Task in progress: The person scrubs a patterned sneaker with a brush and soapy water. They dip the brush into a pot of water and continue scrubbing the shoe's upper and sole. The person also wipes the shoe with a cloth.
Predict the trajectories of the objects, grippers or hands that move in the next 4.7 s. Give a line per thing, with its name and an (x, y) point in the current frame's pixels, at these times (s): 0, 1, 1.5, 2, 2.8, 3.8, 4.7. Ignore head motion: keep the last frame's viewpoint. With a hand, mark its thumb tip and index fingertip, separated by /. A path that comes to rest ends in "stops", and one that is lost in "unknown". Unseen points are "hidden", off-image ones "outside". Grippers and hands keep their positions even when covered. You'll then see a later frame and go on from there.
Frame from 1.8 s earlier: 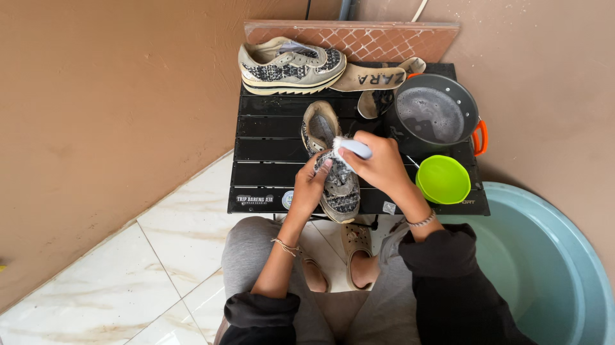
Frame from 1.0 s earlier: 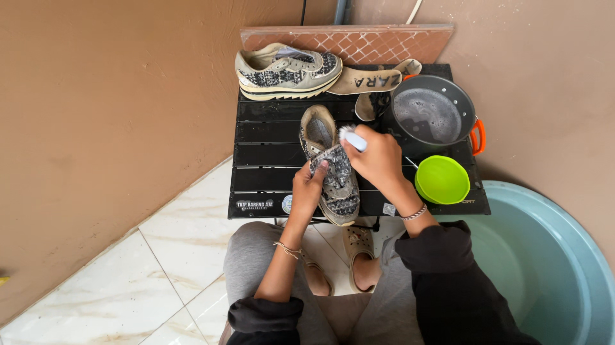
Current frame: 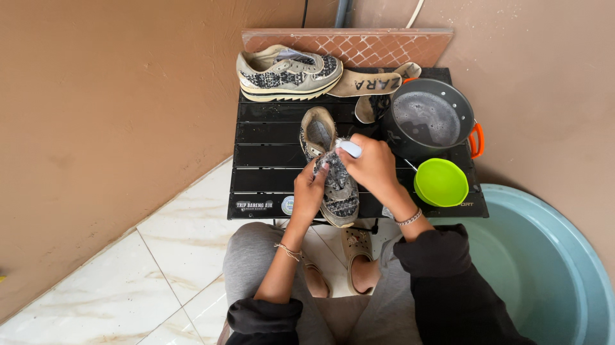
pale blue scrub brush: (348, 149) (352, 157) (347, 182) (352, 183) (345, 179) (343, 181) (338, 164)
left hand: (325, 164)/(331, 155) (327, 164)/(331, 155) (327, 162)/(335, 152) (325, 159)/(333, 151) (330, 158)/(335, 152) (316, 157)/(327, 157) (317, 152)/(332, 157)
right hand: (341, 151)/(354, 156) (343, 157)/(357, 163) (343, 188)/(348, 190) (347, 189)/(351, 191) (339, 184)/(351, 185) (336, 186)/(349, 190) (329, 165)/(334, 173)

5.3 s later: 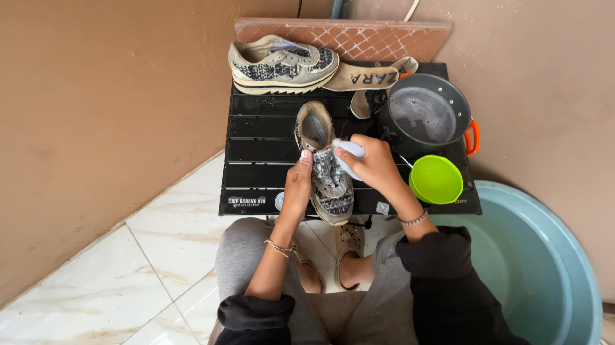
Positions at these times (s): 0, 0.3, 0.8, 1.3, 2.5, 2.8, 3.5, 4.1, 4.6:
patterned beige sneaker: (325, 163) (325, 161) (325, 162) (333, 152) stops
pale blue scrub brush: (348, 153) (364, 147) (367, 146) (414, 111) (359, 163) (356, 167) (348, 180) (361, 156) (365, 157)
left hand: (309, 147)/(327, 154) (332, 166)/(337, 182) (333, 201)/(324, 199) (347, 180)/(340, 184) (330, 174)/(338, 178) (330, 172)/(338, 176) (328, 172)/(338, 172) (343, 177)/(346, 170) (342, 178)/(347, 169)
right hand: (342, 150)/(354, 161) (356, 145)/(369, 153) (361, 143)/(370, 147) (415, 103)/(419, 110) (347, 167)/(365, 169) (347, 169)/(363, 171) (338, 181)/(348, 187) (347, 180)/(356, 159) (362, 170)/(363, 159)

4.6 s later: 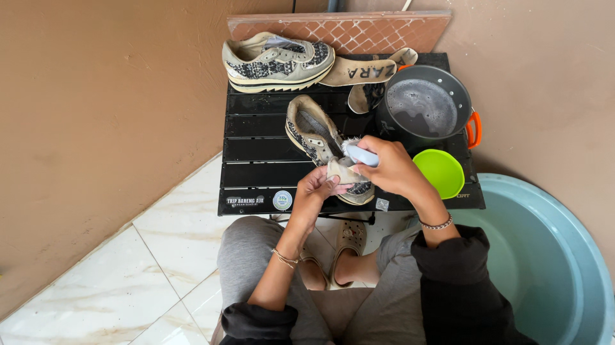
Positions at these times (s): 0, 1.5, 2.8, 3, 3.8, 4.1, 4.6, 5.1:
pale blue scrub brush: (359, 154) (359, 175) (367, 162) (347, 184) (371, 161) (358, 171) (350, 173) (350, 165)
left hand: (337, 176)/(342, 167) (331, 177)/(338, 162) (330, 174)/(339, 161) (328, 176)/(336, 164) (339, 172)/(342, 167) (348, 192)/(344, 182) (338, 181)/(327, 172) (331, 171)/(334, 166)
right hand: (357, 167)/(357, 157) (357, 181)/(351, 177) (356, 164)/(365, 170) (342, 186)/(349, 191) (363, 163)/(370, 168) (352, 173)/(364, 179) (343, 175)/(359, 181) (342, 166)/(357, 172)

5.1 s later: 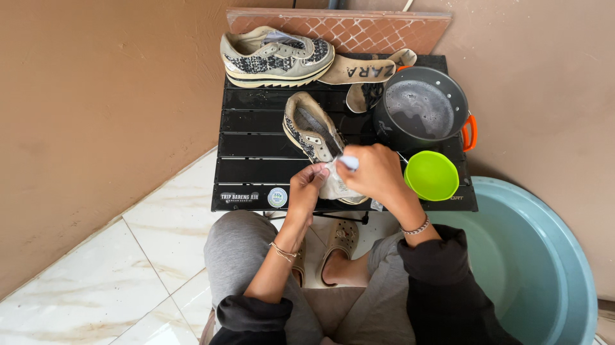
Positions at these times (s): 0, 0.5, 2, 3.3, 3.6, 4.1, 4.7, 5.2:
pale blue scrub brush: (347, 163) (345, 166) (365, 153) (344, 175) (343, 174) (328, 194) (329, 185) (330, 198)
left hand: (327, 169)/(330, 164) (331, 173)/(327, 157) (340, 181)/(337, 181) (319, 176)/(325, 165) (317, 178)/(324, 167) (311, 181)/(319, 170) stops
right hand: (339, 164)/(354, 171) (339, 171)/(346, 176) (360, 145)/(367, 147) (334, 175)/(347, 186) (334, 176)/(347, 185) (323, 195)/(322, 202) (321, 184)/(335, 196) (325, 203)/(325, 201)

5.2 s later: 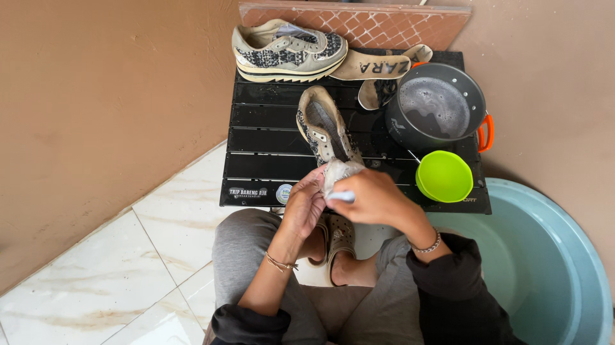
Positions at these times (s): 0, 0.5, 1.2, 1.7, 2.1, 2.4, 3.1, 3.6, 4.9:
pale blue scrub brush: (340, 196) (360, 170) (359, 162) (354, 177) (354, 189) (363, 184) (362, 205) (348, 196) (344, 176)
right hand: (336, 202)/(335, 200) (351, 169)/(360, 180) (349, 162)/(360, 168) (347, 181)/(362, 189) (347, 195)/(365, 200) (355, 179)/(361, 186) (354, 201)/(355, 200) (343, 196)/(352, 197) (338, 179)/(347, 177)

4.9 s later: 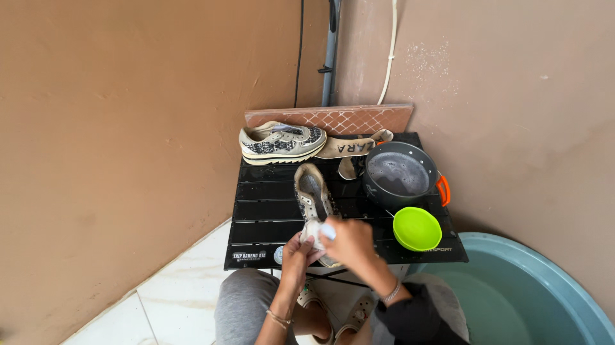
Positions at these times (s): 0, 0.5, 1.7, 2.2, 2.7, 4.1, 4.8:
pale blue scrub brush: (328, 231) (327, 239) (335, 224) (386, 174) (326, 221) stops
left hand: (312, 237)/(317, 231) (310, 238)/(313, 232) (315, 240)/(320, 233) (316, 234)/(319, 230) (313, 233)/(318, 227) (326, 243)/(323, 226) (324, 244)/(322, 226)
right hand: (323, 233)/(330, 231) (319, 243)/(328, 243) (326, 226)/(335, 224) (379, 172)/(391, 176) (320, 223)/(324, 223) (327, 220)/(337, 223) (325, 226)/(332, 228)

